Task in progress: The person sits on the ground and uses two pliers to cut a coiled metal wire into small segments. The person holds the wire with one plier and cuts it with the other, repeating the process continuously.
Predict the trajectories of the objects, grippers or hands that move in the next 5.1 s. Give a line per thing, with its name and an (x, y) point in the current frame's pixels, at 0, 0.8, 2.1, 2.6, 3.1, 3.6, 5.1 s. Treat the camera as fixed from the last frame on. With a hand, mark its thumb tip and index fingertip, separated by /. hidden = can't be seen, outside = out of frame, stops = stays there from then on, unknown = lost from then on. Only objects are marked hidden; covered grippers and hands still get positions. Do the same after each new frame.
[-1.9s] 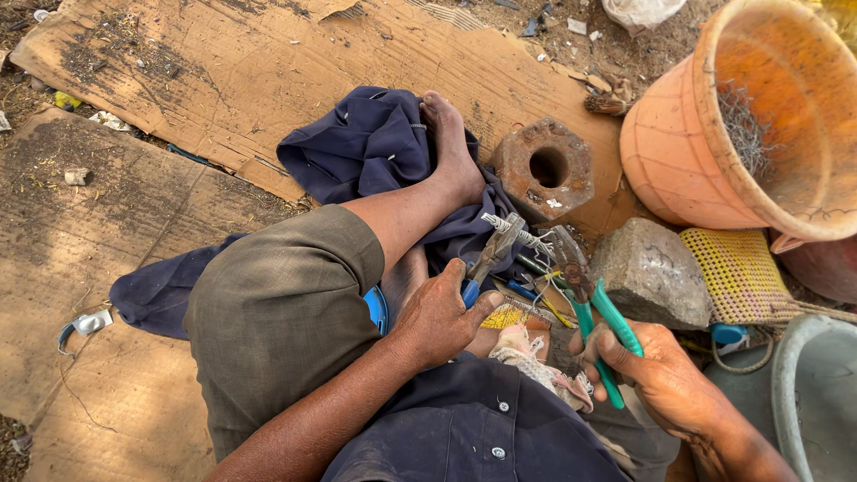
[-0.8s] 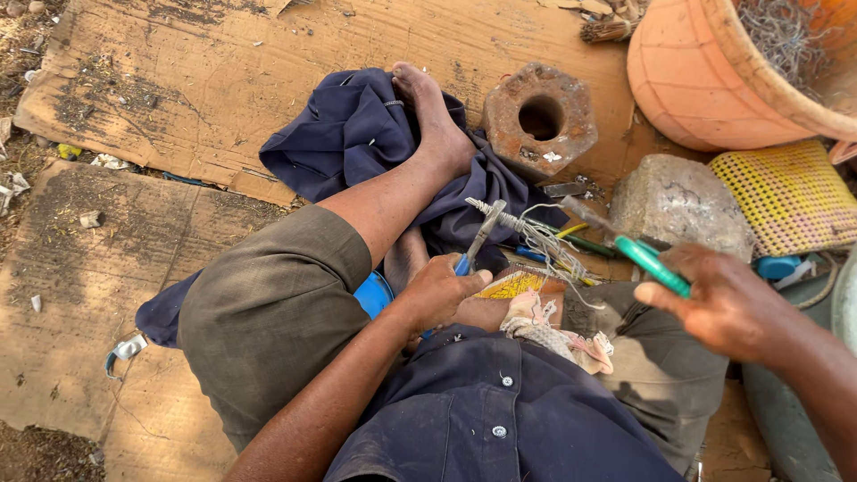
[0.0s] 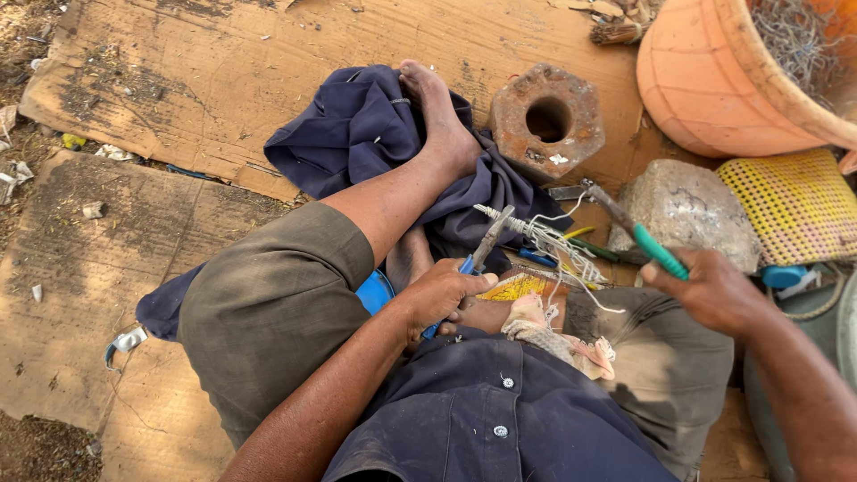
blue-handled pliers: (475, 257) (476, 251) (455, 238) (459, 238) (489, 263) stops
green-handled pliers: (639, 233) (643, 221) (669, 265) (756, 287) (574, 327) (574, 317) (558, 313)
coiled metal wire bundle: (538, 237) (541, 229) (524, 204) (535, 213) (563, 256) (564, 254) (555, 243)
left hand: (490, 278)/(471, 291) (489, 270)/(472, 289) (478, 256)/(468, 268) (479, 260)/(464, 253) (503, 283)/(488, 261) (503, 288)/(481, 267) (496, 296)/(475, 278)
right hand: (643, 276)/(665, 294) (640, 255)/(667, 282) (676, 305)/(689, 301) (724, 324)/(714, 323) (595, 376)/(572, 384) (598, 362)/(556, 348) (561, 356)/(539, 344)

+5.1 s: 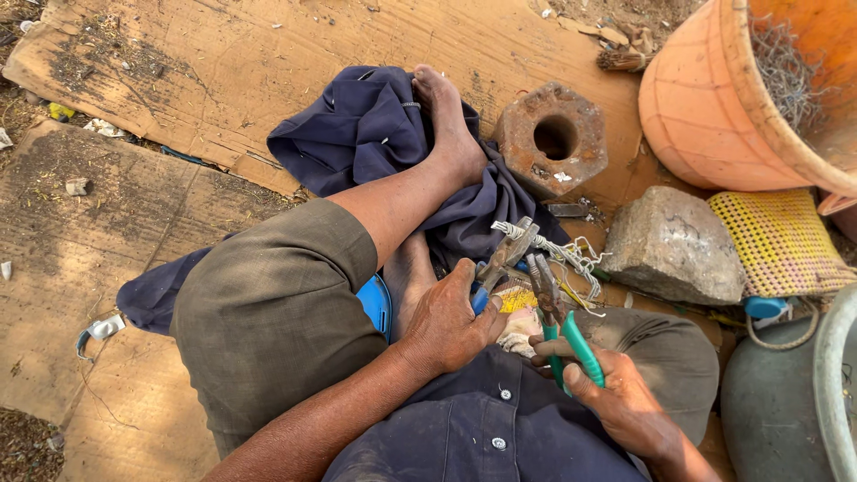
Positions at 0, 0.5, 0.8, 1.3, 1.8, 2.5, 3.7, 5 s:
blue-handled pliers: (494, 270) (494, 272) (494, 275) (493, 273) (494, 273) (491, 271) (447, 228) (483, 258)
green-handled pliers: (558, 323) (561, 318) (560, 318) (558, 315) (560, 315) (542, 303) (506, 362) (585, 311)
coiled metal wire bundle: (558, 253) (557, 253) (552, 257) (553, 256) (554, 256) (559, 250) (505, 195) (541, 240)
left hand: (497, 304)/(476, 284) (497, 307)/(473, 291) (500, 314)/(472, 295) (500, 312)/(474, 295) (501, 312)/(474, 294) (503, 307)/(495, 309) (458, 263)/(440, 258) (474, 288)/(460, 274)
right hand: (562, 367)/(538, 353) (568, 359)/(541, 346) (569, 361)/(541, 347) (570, 356)/(537, 345) (578, 354)/(543, 351) (532, 337)/(539, 349) (525, 398)/(535, 377) (595, 353)/(583, 370)

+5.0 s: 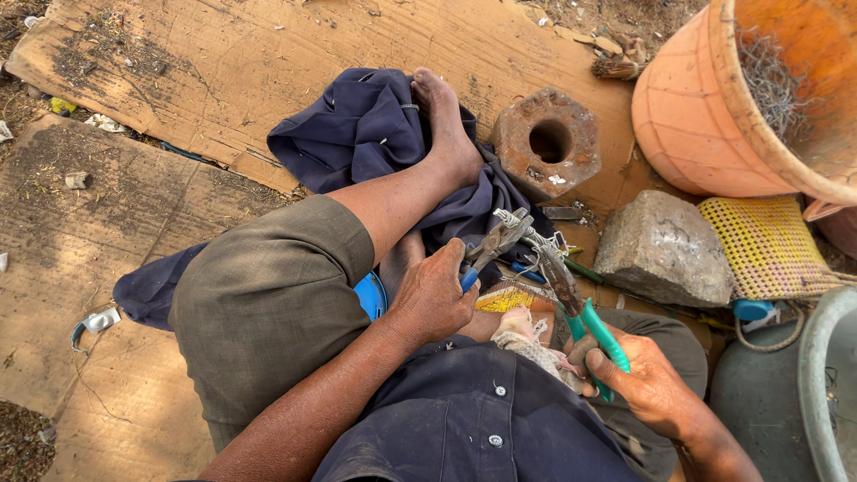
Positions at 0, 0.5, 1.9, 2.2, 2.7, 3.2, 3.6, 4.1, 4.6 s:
blue-handled pliers: (482, 257) (482, 258) (475, 276) (473, 264) (494, 262) (497, 274) (490, 264) (500, 279) (493, 271)
green-handled pliers: (580, 311) (540, 306) (601, 306) (641, 262) (667, 332) (649, 335) (676, 340) (602, 273) (616, 302)
coiled metal wire bundle: (538, 241) (549, 223) (557, 255) (532, 259) (563, 255) (570, 279) (559, 251) (562, 274) (551, 258)
left hand: (473, 287)/(459, 272) (503, 286)/(489, 286) (483, 310)/(477, 307) (474, 307)/(466, 298) (488, 297)/(482, 278) (491, 319)/(497, 295) (496, 308)/(486, 298) (503, 317)/(486, 303) (498, 308)/(482, 299)
right hand: (589, 351)/(577, 369) (534, 345)/(535, 363) (590, 331)/(595, 338) (654, 309)/(678, 291) (675, 389)/(690, 380) (647, 380)/(644, 383) (656, 377)/(659, 348) (582, 312)/(595, 283) (602, 350)/(589, 329)

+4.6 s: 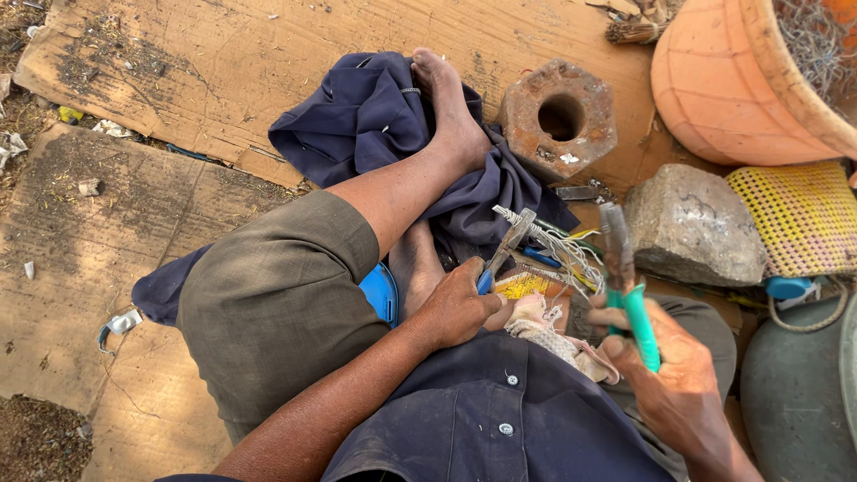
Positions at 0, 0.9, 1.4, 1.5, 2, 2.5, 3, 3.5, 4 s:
blue-handled pliers: (497, 261) (497, 264) (496, 268) (496, 269) (498, 271) (497, 261) (491, 268) (502, 291) (510, 295)
green-handled pliers: (625, 291) (560, 299) (559, 299) (558, 300) (553, 301) (541, 291) (539, 284) (631, 289) (671, 252)
coiled metal wire bundle: (557, 245) (555, 243) (557, 246) (557, 247) (561, 250) (556, 240) (562, 228) (604, 279) (605, 317)
left hand: (503, 300)/(487, 291) (495, 307)/(478, 281) (505, 309)/(482, 294) (506, 308)/(482, 294) (503, 310)/(485, 284) (502, 307)/(489, 298) (508, 303)/(509, 301) (497, 330)/(513, 333) (502, 340)/(501, 332)
right hand: (611, 342)/(597, 320) (585, 335)/(548, 319) (580, 336)/(547, 339) (571, 342)/(553, 347) (554, 360)/(551, 358) (526, 336)/(532, 342) (526, 324)/(531, 304) (661, 319)/(635, 286) (750, 243)/(738, 222)

